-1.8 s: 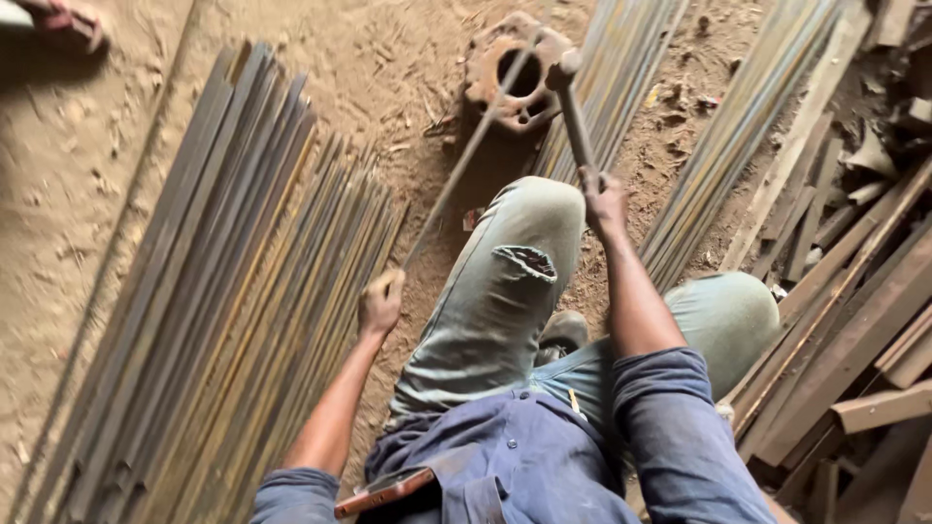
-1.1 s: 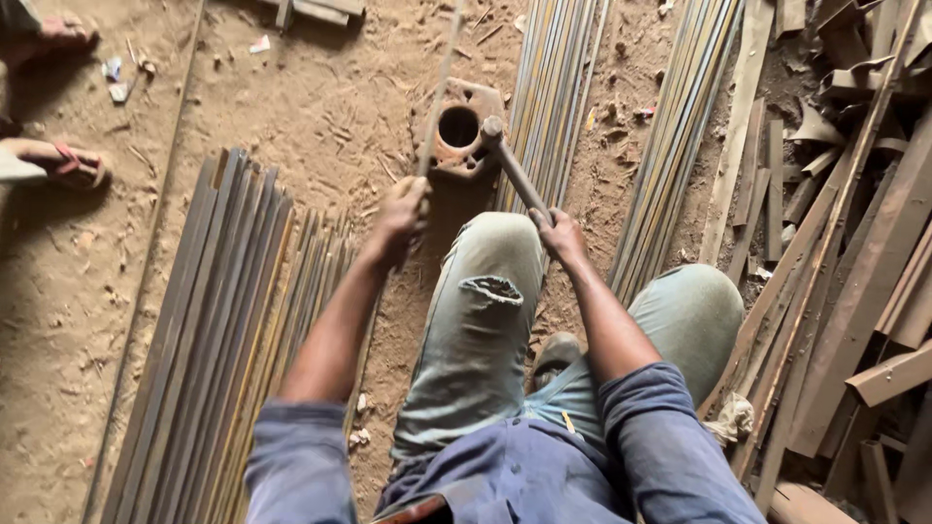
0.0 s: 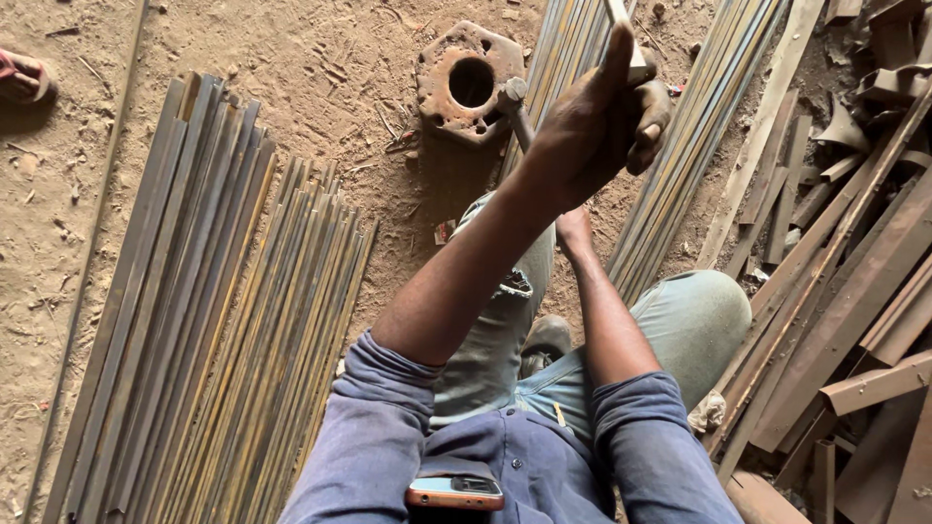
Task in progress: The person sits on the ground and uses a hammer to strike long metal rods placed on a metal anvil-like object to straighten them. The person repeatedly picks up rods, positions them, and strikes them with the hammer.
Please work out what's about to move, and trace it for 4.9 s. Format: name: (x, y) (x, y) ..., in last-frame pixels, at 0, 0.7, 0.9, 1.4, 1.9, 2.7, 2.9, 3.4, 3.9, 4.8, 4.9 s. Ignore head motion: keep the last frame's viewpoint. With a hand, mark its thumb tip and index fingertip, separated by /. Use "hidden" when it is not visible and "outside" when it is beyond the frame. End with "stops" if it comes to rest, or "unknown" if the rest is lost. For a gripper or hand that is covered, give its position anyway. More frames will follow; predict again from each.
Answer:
hammer: (521, 125) (568, 116) (615, 86) (584, 70) (564, 58) (614, 180) (614, 182) (603, 182) (595, 185) (615, 187) (617, 187)
long thin metal rod: (620, 20) (477, 113) (473, 134) (476, 141) (432, 222) (377, 69) (396, 68) (396, 68) (396, 68) (401, 74) (403, 79)
long thin metal rod: hidden hidden hidden hidden hidden hidden hidden (509, 114) (521, 91) (488, 110) (488, 110)
left hand: (608, 41)/(643, 85) (460, 202)/(462, 218) (445, 246)/(445, 252) (428, 287)/(424, 284) (353, 398)/(353, 402) (375, 167)/(347, 154) (435, 152)/(420, 142) (502, 206)/(483, 192) (499, 194)/(486, 191) (393, 143)/(390, 139) (394, 157)/(396, 144)
right hand: (554, 198)/(555, 201) (577, 187)/(567, 205) (606, 168)/(583, 179) (592, 133)/(575, 153) (576, 113)/(566, 126) (606, 204)/(596, 224) (603, 204)/(595, 225) (591, 223)/(582, 227) (580, 227)/(571, 232) (604, 226)/(598, 239) (600, 229)/(596, 239)

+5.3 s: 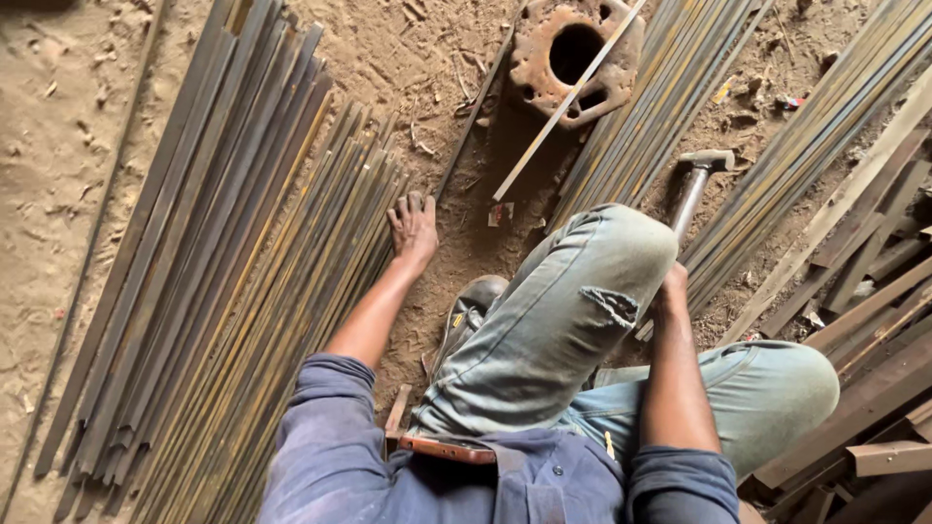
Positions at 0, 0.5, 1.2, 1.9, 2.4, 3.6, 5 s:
hammer: (689, 204) (680, 214) (660, 224) (664, 218) (669, 191) (608, 148) (735, 114)
long thin metal rod: (478, 105) (518, 142) stops
long thin metal rod: (569, 99) (582, 81) (741, 46) (784, 24) (606, 80) (565, 120) (553, 100)
left hand: (416, 227)/(430, 192) (514, 187)/(508, 174) (747, 130)/(754, 170) (789, 95)/(836, 139) (566, 179)/(565, 191) (490, 257)/(498, 269) (473, 220)/(470, 240)
right hand: (655, 251)/(647, 252) (658, 243)/(646, 259) (644, 245)/(630, 260) (642, 248)/(633, 265) (648, 246)/(629, 253) (618, 218)/(616, 211) (687, 206)/(669, 197)

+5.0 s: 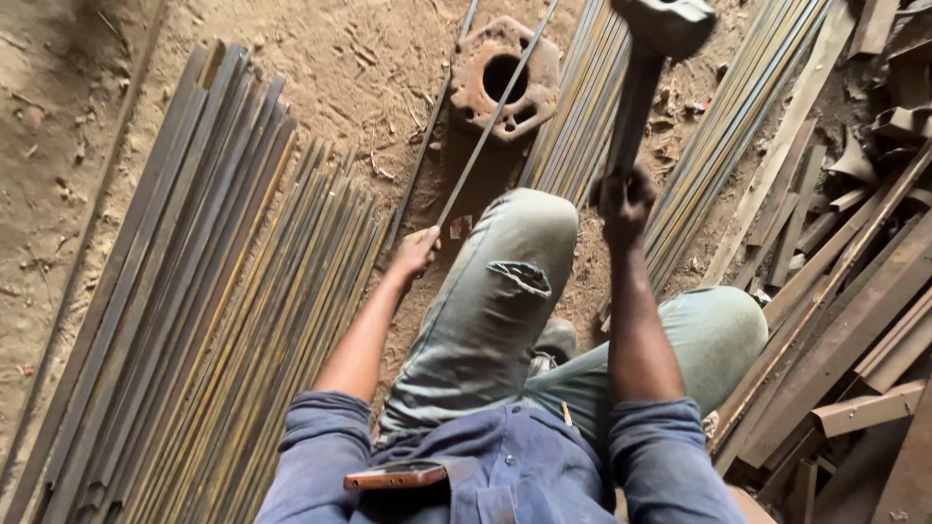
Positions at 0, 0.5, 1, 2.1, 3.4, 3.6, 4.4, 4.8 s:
hammer: (638, 95) (604, 72) (581, 118) (551, 110) (606, 119) (645, 89) (538, 166) (558, 156)
long thin metal rod: (497, 114) (492, 134) (461, 205) (621, 96) (505, 94) (495, 112) (478, 68) (502, 42)
left hand: (437, 228)/(437, 249) (410, 283)/(408, 302) (387, 324)/(383, 342) (600, 123)/(646, 130) (430, 231)/(426, 233) (411, 263)/(402, 267) (436, 199)/(436, 191) (442, 155)/(451, 149)
right hand: (614, 180)/(600, 177) (602, 145)/(591, 159) (586, 170)/(582, 187) (569, 213)/(571, 213) (600, 192)/(586, 205) (613, 168)/(600, 172) (550, 219)/(572, 213) (563, 223)/(581, 210)

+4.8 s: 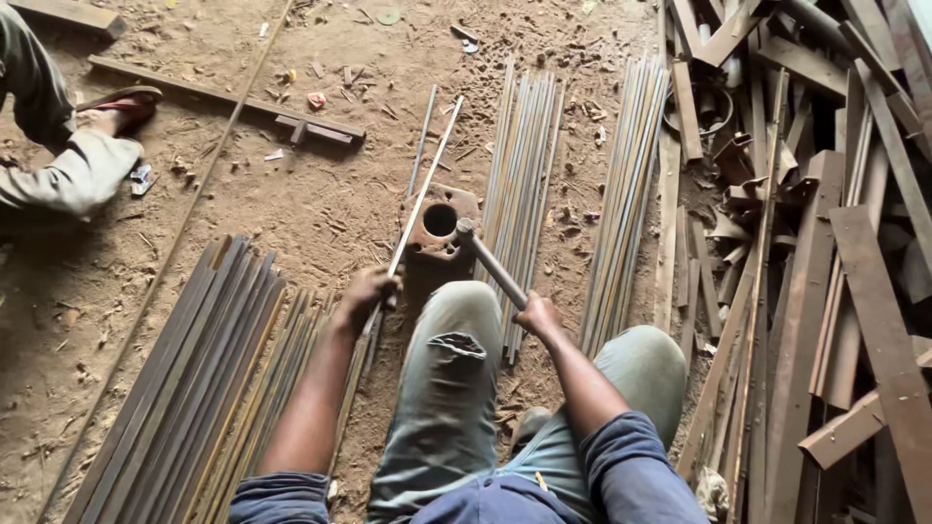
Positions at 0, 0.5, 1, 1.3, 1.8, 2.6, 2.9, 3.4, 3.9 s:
hammer: (494, 268) (503, 283) (476, 245) (472, 244) (475, 251) (495, 277) (495, 274) (513, 222) (492, 239)
long thin metal rod: (422, 195) (472, 177) (487, 173) (489, 165) (493, 160) (443, 189) (431, 230) (453, 184) (451, 186)
left hand: (397, 279)/(404, 275) (466, 253)/(490, 223) (498, 250)/(518, 226) (503, 237)/(526, 216) (506, 207)/(531, 207) (448, 322)/(444, 295) (397, 367)/(400, 376) (423, 292)/(420, 303) (420, 281)/(416, 292)
right hand: (515, 318)/(527, 305) (516, 322)/(524, 306) (511, 325)/(517, 309) (509, 326)/(517, 307) (502, 323)/(513, 323) (515, 328)/(519, 317) (515, 325)/(516, 319) (512, 281)/(519, 269) (491, 288)/(497, 277)

